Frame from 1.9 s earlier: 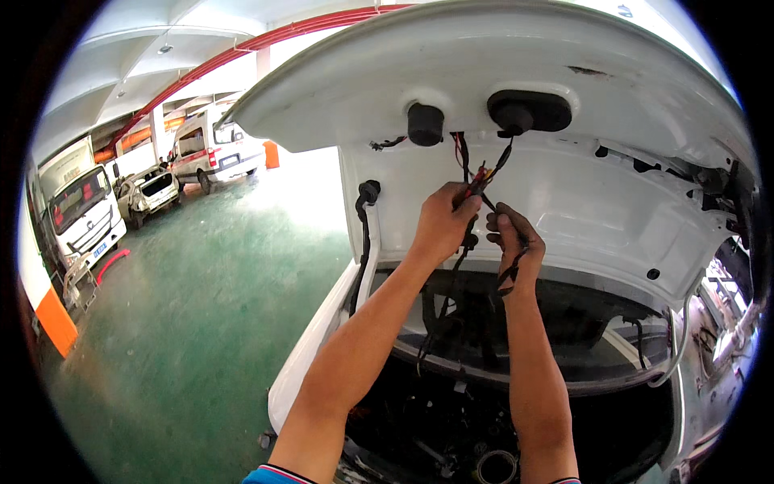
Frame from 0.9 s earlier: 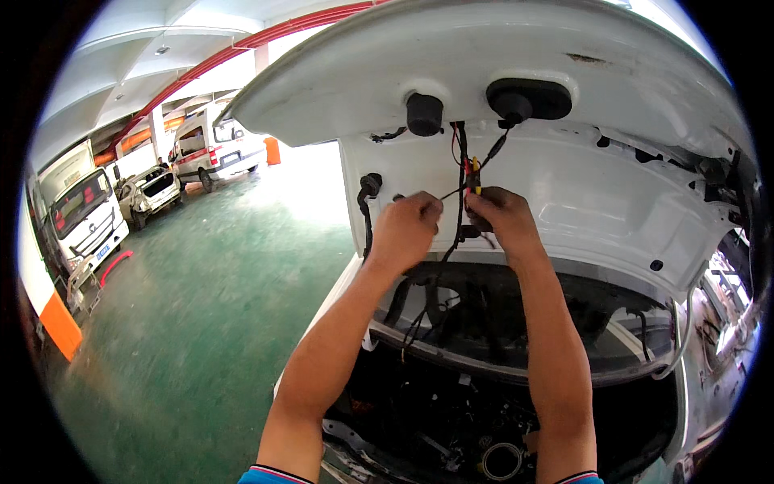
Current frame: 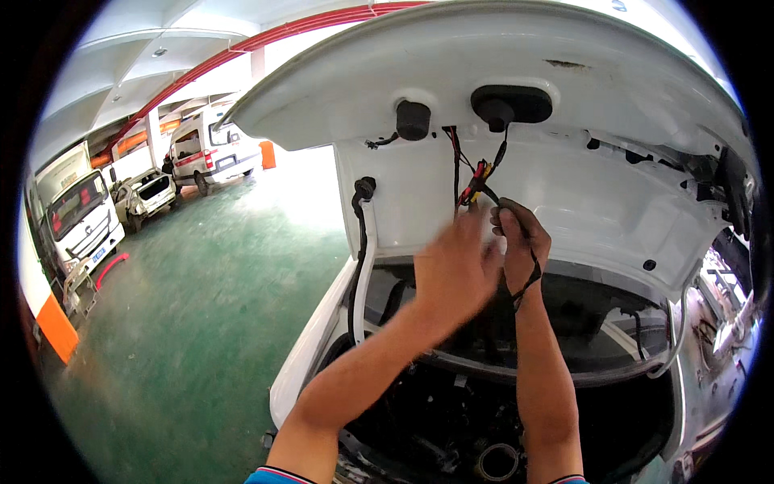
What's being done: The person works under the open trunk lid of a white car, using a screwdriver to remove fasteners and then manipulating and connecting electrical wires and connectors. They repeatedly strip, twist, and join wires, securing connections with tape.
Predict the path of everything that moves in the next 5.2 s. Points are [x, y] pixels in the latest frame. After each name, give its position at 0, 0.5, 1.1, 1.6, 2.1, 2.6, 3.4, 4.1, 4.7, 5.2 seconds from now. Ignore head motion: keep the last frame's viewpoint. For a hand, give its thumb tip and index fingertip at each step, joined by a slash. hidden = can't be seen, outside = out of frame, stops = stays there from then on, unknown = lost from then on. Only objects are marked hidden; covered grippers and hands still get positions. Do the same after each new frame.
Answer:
cable bundle with red and yellow connectors: [476, 184] [471, 183] [462, 188] [480, 182] [511, 202] [488, 196] stops
strip of black tape: [530, 264] [496, 238] [435, 205] [485, 215] [567, 384] [454, 424] [455, 436] [506, 420] hidden hidden
left hand: [500, 241]/[489, 210] [468, 190]/[472, 189] [438, 196]/[455, 208] [486, 227]/[476, 228] [546, 373]/[555, 356] [450, 412]/[450, 405] [453, 427]/[454, 425] [457, 433]/[468, 434] [471, 409]/[490, 413] [487, 367]/[492, 373]
right hand: [506, 210]/[501, 202] [493, 207]/[491, 197] [495, 220]/[495, 210] [478, 204]/[486, 207] [512, 236]/[517, 223] [460, 428]/[456, 408] [465, 427]/[465, 420] [517, 407]/[499, 407] [476, 416]/[483, 397] outside

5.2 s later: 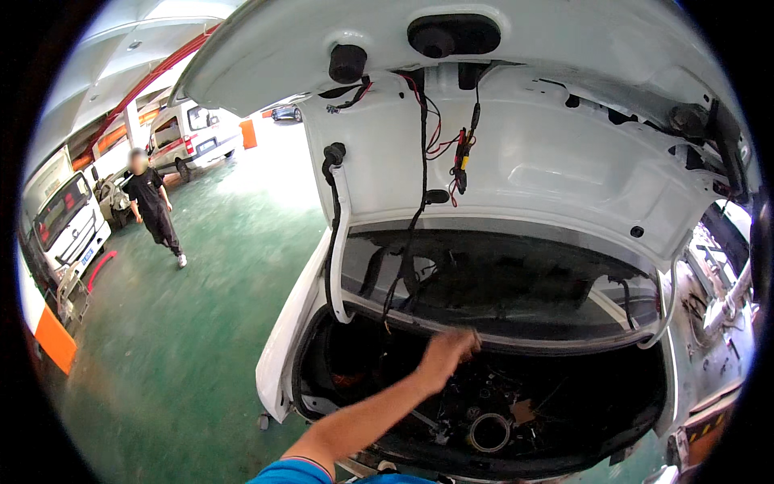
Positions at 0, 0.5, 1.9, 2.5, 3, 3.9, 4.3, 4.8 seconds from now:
cable bundle with red and yellow connectors: [462, 156] [464, 153] [462, 199] [510, 210] [476, 218] [445, 209] [452, 210] [461, 207]
left hand: [470, 334]/[476, 340] [453, 143]/[466, 141] [408, 224]/[419, 229] [366, 152]/[382, 158] [381, 186]/[387, 182] [450, 227]/[444, 218] [445, 230]/[438, 213] [442, 236]/[448, 214]
right hand: outside/[503, 481] [508, 443]/[519, 426] [460, 201]/[457, 183] [506, 196]/[508, 195] [487, 214]/[479, 201] [466, 235]/[469, 218] [459, 226]/[461, 218] [462, 223]/[463, 221]

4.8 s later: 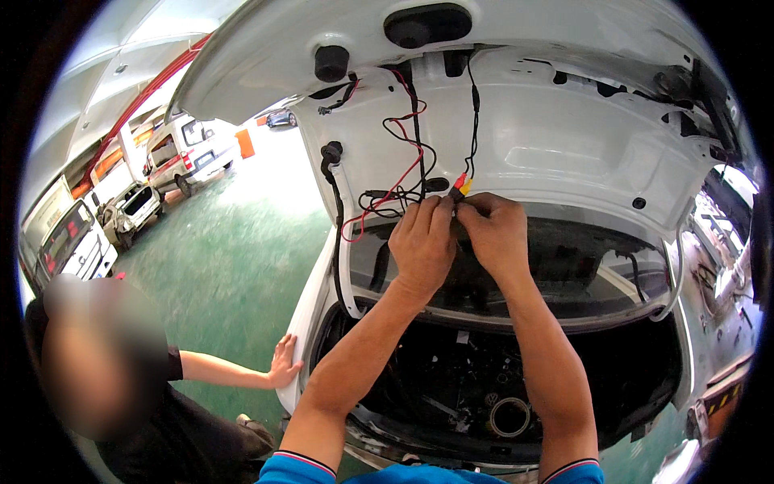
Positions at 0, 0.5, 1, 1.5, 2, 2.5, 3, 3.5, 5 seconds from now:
left hand: [445, 222]/[448, 199] [447, 221]/[446, 202] [448, 222]/[451, 201] [454, 219]/[449, 201] [451, 221]/[453, 201] [456, 220]/[456, 201] [462, 217]/[459, 201] stops
right hand: [463, 207]/[464, 205] [466, 208]/[465, 203] [465, 207]/[467, 206] [472, 206]/[469, 205] [468, 208]/[471, 203] [470, 206]/[471, 206] [476, 209]/[476, 202] [476, 205]/[476, 199] [478, 203]/[484, 201]

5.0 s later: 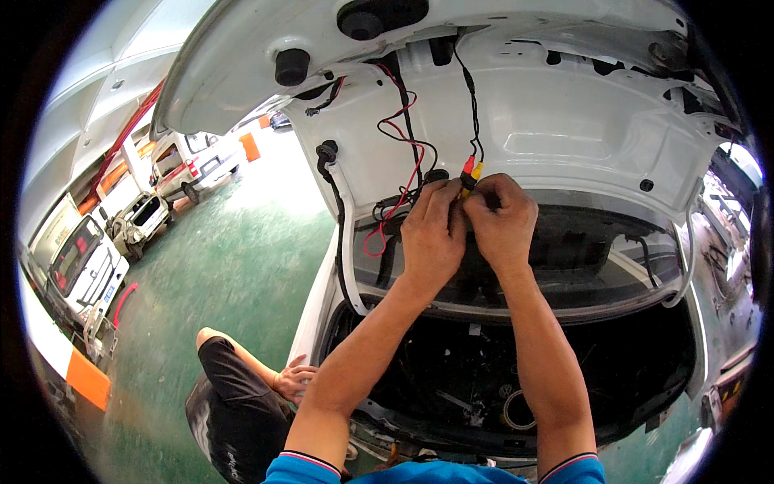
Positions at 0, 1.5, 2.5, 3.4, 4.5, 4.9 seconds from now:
cable bundle with red and yellow connectors: [469, 179] [462, 180] [456, 180] [451, 181] [458, 182] [462, 184]
right hand: [474, 194]/[481, 192] [475, 197]/[474, 189] [480, 189]/[479, 187] [455, 177]/[454, 168] [465, 202]/[468, 197] [466, 202]/[473, 196]

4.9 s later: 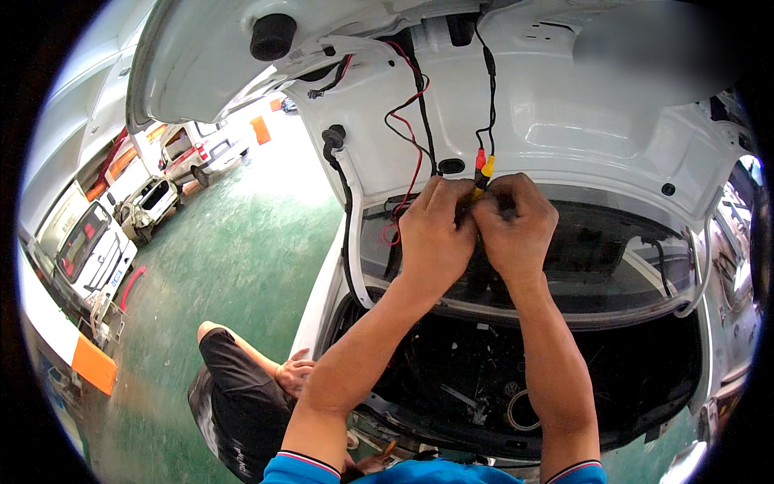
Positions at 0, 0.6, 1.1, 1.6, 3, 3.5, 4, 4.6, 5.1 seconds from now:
left hand: [466, 209]/[467, 187] [468, 205]/[463, 188] [470, 206]/[470, 191] [479, 201]/[473, 192] [464, 203]/[466, 190] [461, 194]/[452, 176] [468, 185]/[462, 174] [469, 180]/[464, 173] [464, 177]/[459, 162]
right hand: [485, 199]/[493, 193] [485, 198]/[488, 191] [489, 200]/[497, 192] [510, 192]/[501, 190] [485, 197]/[478, 186] [477, 192]/[478, 182] [484, 193]/[489, 177] [485, 195]/[488, 177] [480, 191]/[482, 179]

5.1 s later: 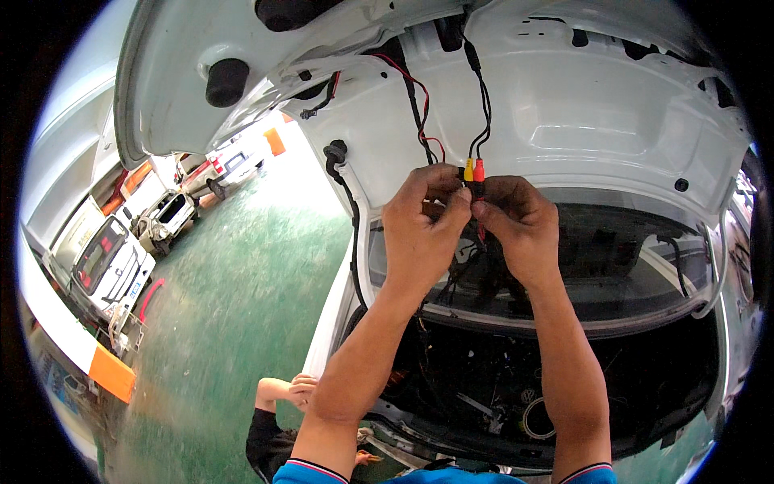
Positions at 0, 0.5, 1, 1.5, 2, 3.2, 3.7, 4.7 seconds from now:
cable bundle with red and yellow connectors: [474, 185] [468, 192] [469, 195] [465, 199] [467, 193] [469, 200] [462, 201] [480, 192]
left hand: [461, 190]/[455, 175] [467, 181]/[464, 176] [468, 190]/[463, 183] [463, 186]/[461, 182] [471, 178]/[465, 174] [471, 190]/[469, 180] [454, 181]/[462, 174] [466, 219]/[464, 178]
right hand: [479, 203]/[481, 190] [477, 205]/[476, 190] [477, 208]/[477, 195] [484, 181]/[479, 176] [470, 161]/[469, 164] [482, 174]/[477, 172] [471, 186]/[470, 179] [495, 175]/[485, 168]

